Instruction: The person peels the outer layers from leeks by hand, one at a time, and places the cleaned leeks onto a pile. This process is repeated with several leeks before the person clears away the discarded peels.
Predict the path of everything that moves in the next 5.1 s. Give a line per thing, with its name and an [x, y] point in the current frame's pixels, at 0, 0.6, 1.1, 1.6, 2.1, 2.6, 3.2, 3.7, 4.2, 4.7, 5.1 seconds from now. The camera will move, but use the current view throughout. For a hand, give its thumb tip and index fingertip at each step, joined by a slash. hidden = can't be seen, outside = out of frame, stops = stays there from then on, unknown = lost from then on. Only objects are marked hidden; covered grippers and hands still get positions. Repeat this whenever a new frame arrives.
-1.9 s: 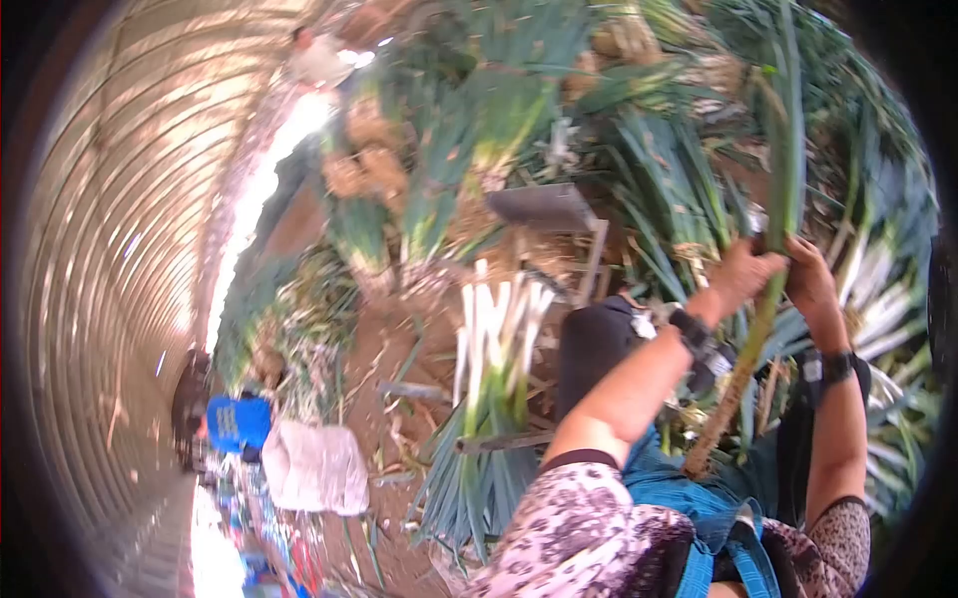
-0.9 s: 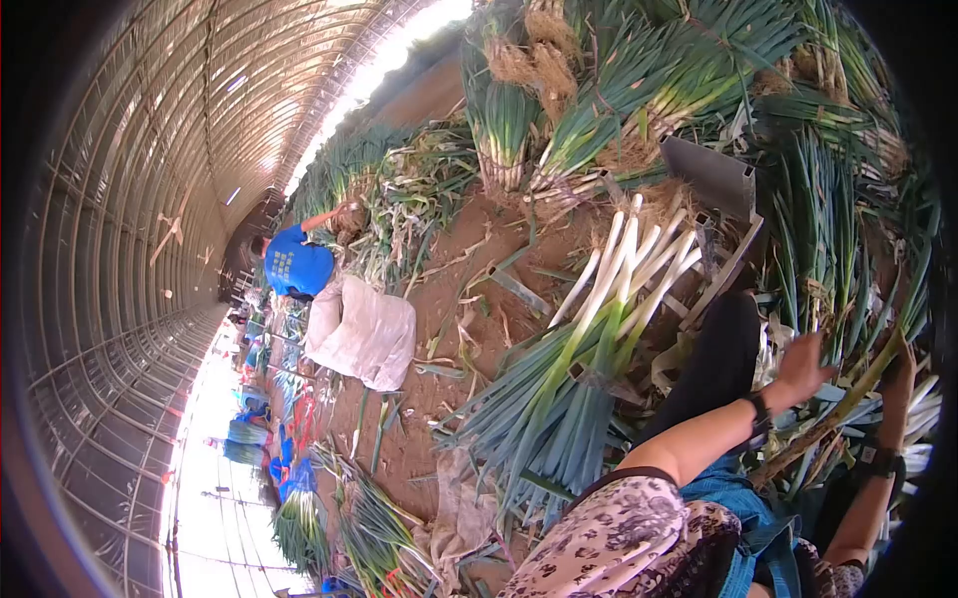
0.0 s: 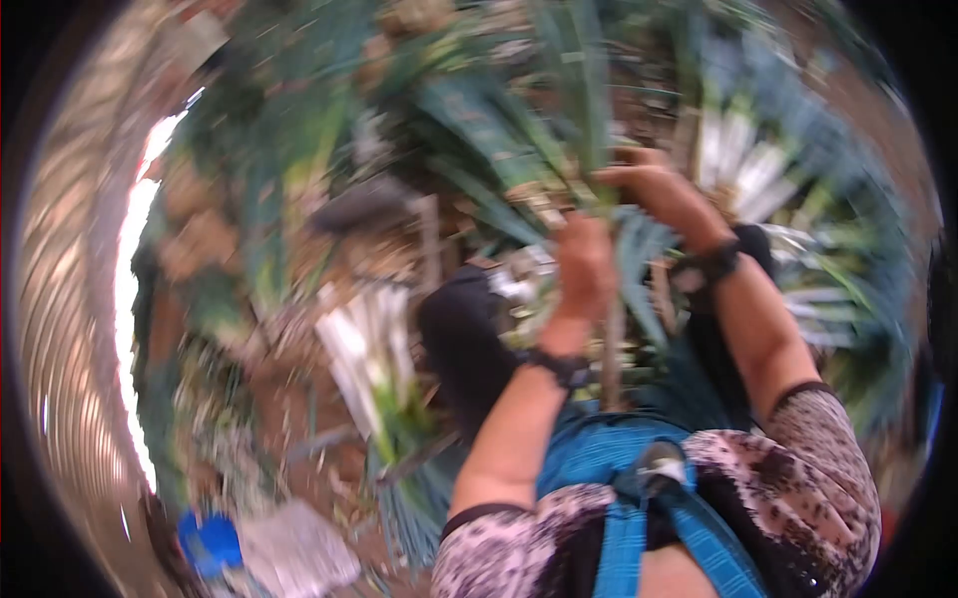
thick long leek: [599, 194] [627, 169] [636, 166] [635, 171] [654, 165] [648, 175] [671, 174] [650, 177] [667, 171] [691, 161] [681, 187]
left hand: [607, 245]/[607, 238] [629, 215]/[619, 207] [640, 226]/[629, 217] [623, 315]/[635, 303] [642, 252]/[636, 247] [620, 273]/[617, 282] [650, 232]/[664, 233] [624, 236]/[637, 237] [615, 259]/[586, 229] [566, 351]/[555, 342] [652, 239]/[655, 234]
right hand: [602, 169]/[592, 166] [613, 168]/[613, 162] [617, 161]/[619, 155] [616, 162]/[617, 155] [646, 139]/[635, 143] [660, 135]/[637, 139] [702, 125]/[644, 143] [680, 118]/[623, 144] [671, 122]/[670, 121] [698, 100]/[703, 109] [704, 121]/[675, 135]

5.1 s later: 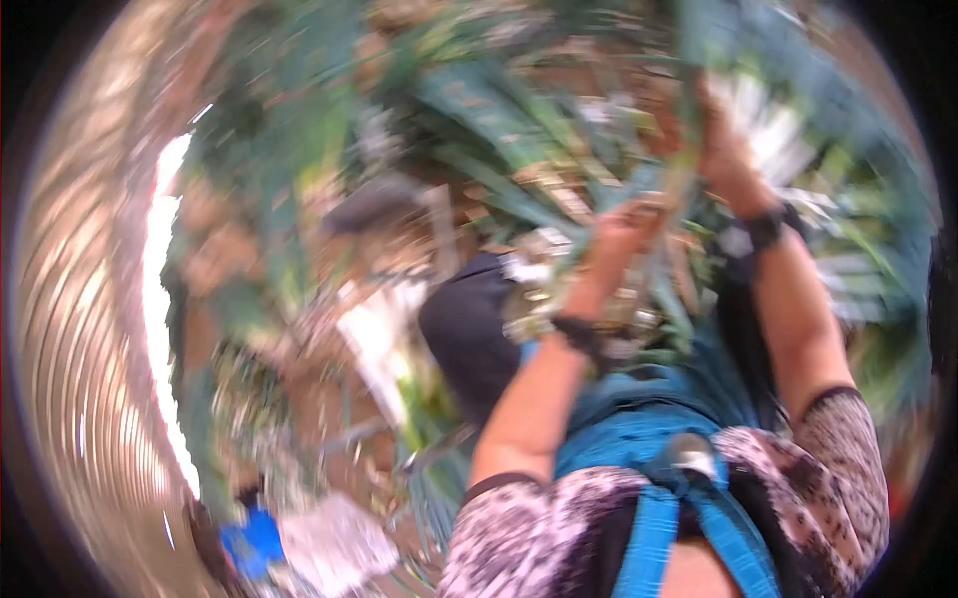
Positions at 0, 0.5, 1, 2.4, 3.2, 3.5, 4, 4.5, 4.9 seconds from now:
thick long leek: [686, 157] [641, 179] [633, 165] [678, 138] [679, 136] [677, 128] [667, 146] [719, 137] [723, 137]
left hand: [659, 216]/[664, 210] [616, 223]/[629, 231] [631, 269]/[618, 264] [613, 231]/[617, 232] [636, 257]/[622, 246] [647, 245]/[639, 238] [641, 254]/[640, 249] [570, 293]/[570, 293] [632, 271]/[627, 256]
right hand: [702, 81]/[673, 100] [615, 119]/[589, 110] [616, 92]/[600, 96] [654, 73]/[662, 94] [654, 72]/[668, 97] [653, 75]/[665, 92] [639, 83]/[653, 97] [728, 57]/[728, 79] [741, 67]/[735, 87]

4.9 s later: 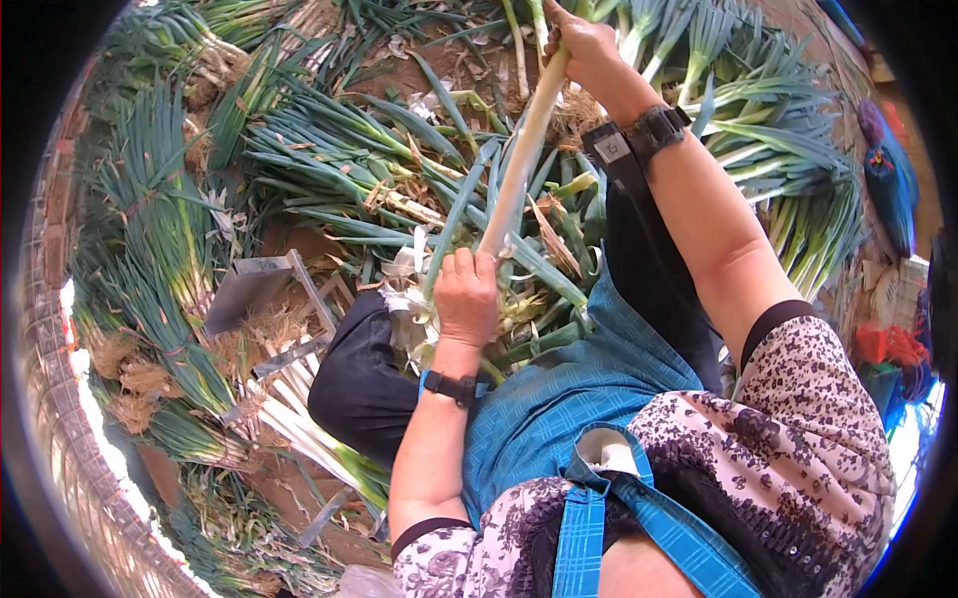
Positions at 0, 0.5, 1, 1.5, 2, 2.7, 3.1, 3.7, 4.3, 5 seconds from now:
thick long leek: [549, 87] [564, 72] [560, 83] [572, 88] [551, 75] hidden hidden hidden hidden hidden
long leek with pale green neck: hidden hidden hidden hidden hidden [396, 142] [398, 158] [326, 188] [216, 208] [446, 129]
left hand: [496, 272]/[484, 260] [471, 265]/[427, 228] [405, 295]/[423, 315] [480, 343]/[415, 294] [471, 264]/[508, 280] [504, 250]/[475, 244] [509, 260]/[493, 262] [317, 179]/[330, 179] [185, 223]/[200, 200] [419, 130]/[437, 124]
right hand: [554, 1]/[552, 26] [595, 2]/[585, 21] [585, 16]/[584, 33] [571, 16]/[572, 40] [547, 52]/[551, 52] [463, 92]/[467, 91] [455, 190]/[460, 182] [441, 247]/[452, 233] [275, 207]/[291, 213] [431, 98]/[433, 108]

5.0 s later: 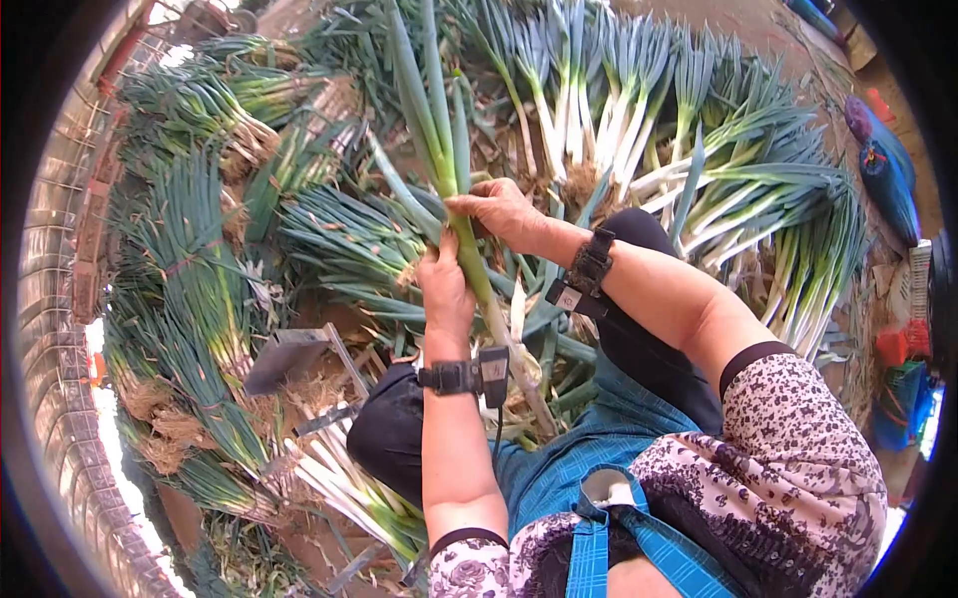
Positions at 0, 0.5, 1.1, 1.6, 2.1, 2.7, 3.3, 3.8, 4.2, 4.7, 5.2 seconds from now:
long leek with pale green neck: [461, 227] [458, 207] [455, 233] [464, 230] [451, 250] [463, 240] [460, 241] [490, 210] [495, 213] [494, 224] [503, 219]
left hand: [439, 228]/[454, 221] [452, 289]/[451, 275] [486, 271]/[470, 258] [508, 333]/[504, 337] [480, 292]/[476, 293] [483, 311]/[481, 319] [495, 305]/[490, 309] [480, 345]/[486, 353] [518, 296]/[502, 286] [526, 297]/[515, 294] [502, 305]/[506, 304]
right hand: [447, 201]/[449, 207] [448, 183]/[440, 195] [433, 217]/[441, 211] [444, 204]/[451, 200] [431, 230]/[433, 234] [436, 207]/[429, 230] [425, 202]/[430, 206] [457, 149]/[464, 155] [466, 145]/[477, 144] [441, 157]/[459, 145] [459, 133]/[478, 127]

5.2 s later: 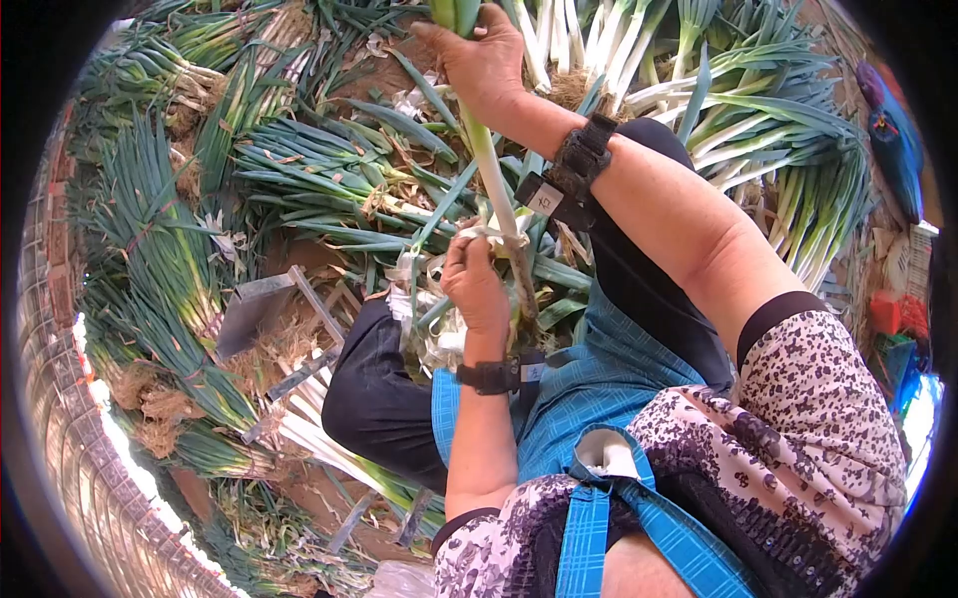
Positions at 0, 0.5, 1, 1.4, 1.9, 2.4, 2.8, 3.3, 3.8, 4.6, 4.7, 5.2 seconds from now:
long leek with pale green neck: [477, 132] [481, 114] [527, 102] [543, 89] [577, 73] [575, 66] [592, 50] outside [262, 414] hidden hidden hidden
left hand: [481, 236]/[485, 234] [437, 274]/[428, 270] [522, 303]/[534, 312] [550, 302]/[525, 307] [481, 436]/[486, 437] [527, 307]/[519, 266] [508, 390]/[531, 389] [436, 357]/[356, 343] [213, 440]/[219, 426] [266, 430]/[273, 416] [257, 366]/[266, 354] [454, 273]/[447, 270]
right hand: [414, 27]/[442, 19] outside outside outside/[539, 11] [582, 24]/[579, 9] outside/[581, 5] outside/[584, 7] outside [452, 277]/[443, 257] [417, 213]/[419, 212] [425, 218]/[429, 215] [417, 220]/[425, 213]

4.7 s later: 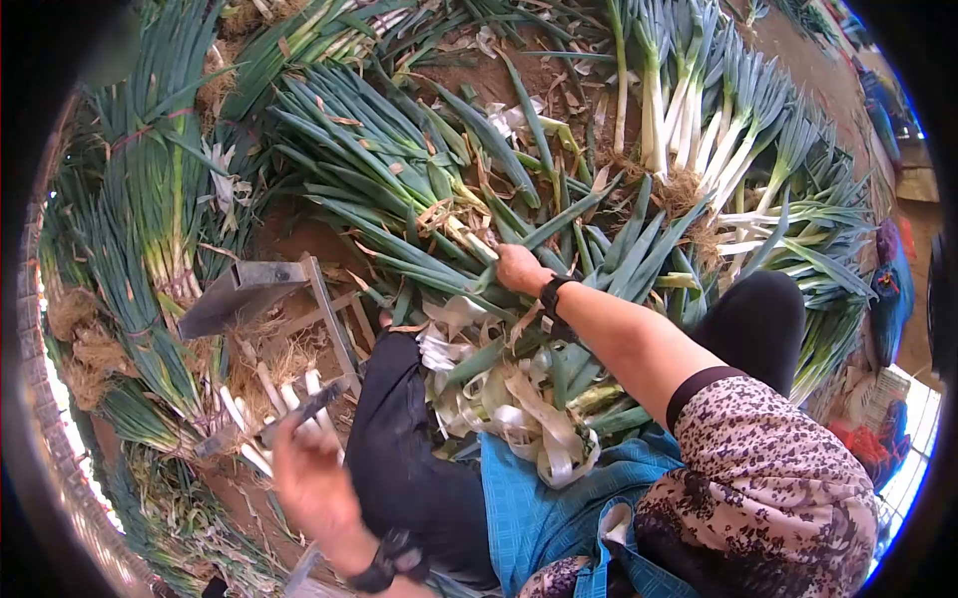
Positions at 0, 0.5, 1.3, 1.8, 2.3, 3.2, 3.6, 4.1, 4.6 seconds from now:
slender leek with splayed leaves: [443, 214] [445, 219] [429, 247] [471, 241] [646, 182] [507, 323] [502, 293] [699, 188] [786, 172]
left hand: [276, 436]/[289, 417] [515, 339]/[502, 331] [421, 233]/[451, 217] [493, 263]/[505, 230] [623, 333]/[621, 337] [569, 388]/[570, 350] [596, 374]/[575, 331] [701, 339]/[682, 322] [602, 358]/[585, 340]
right hand: [499, 264]/[501, 261] [489, 263]/[497, 257] [548, 372]/[546, 345] [587, 326]/[604, 327] [710, 207]/[678, 191] [633, 380]/[638, 364] [674, 360]/[675, 350] [738, 272]/[719, 239] [836, 152]/[806, 133]

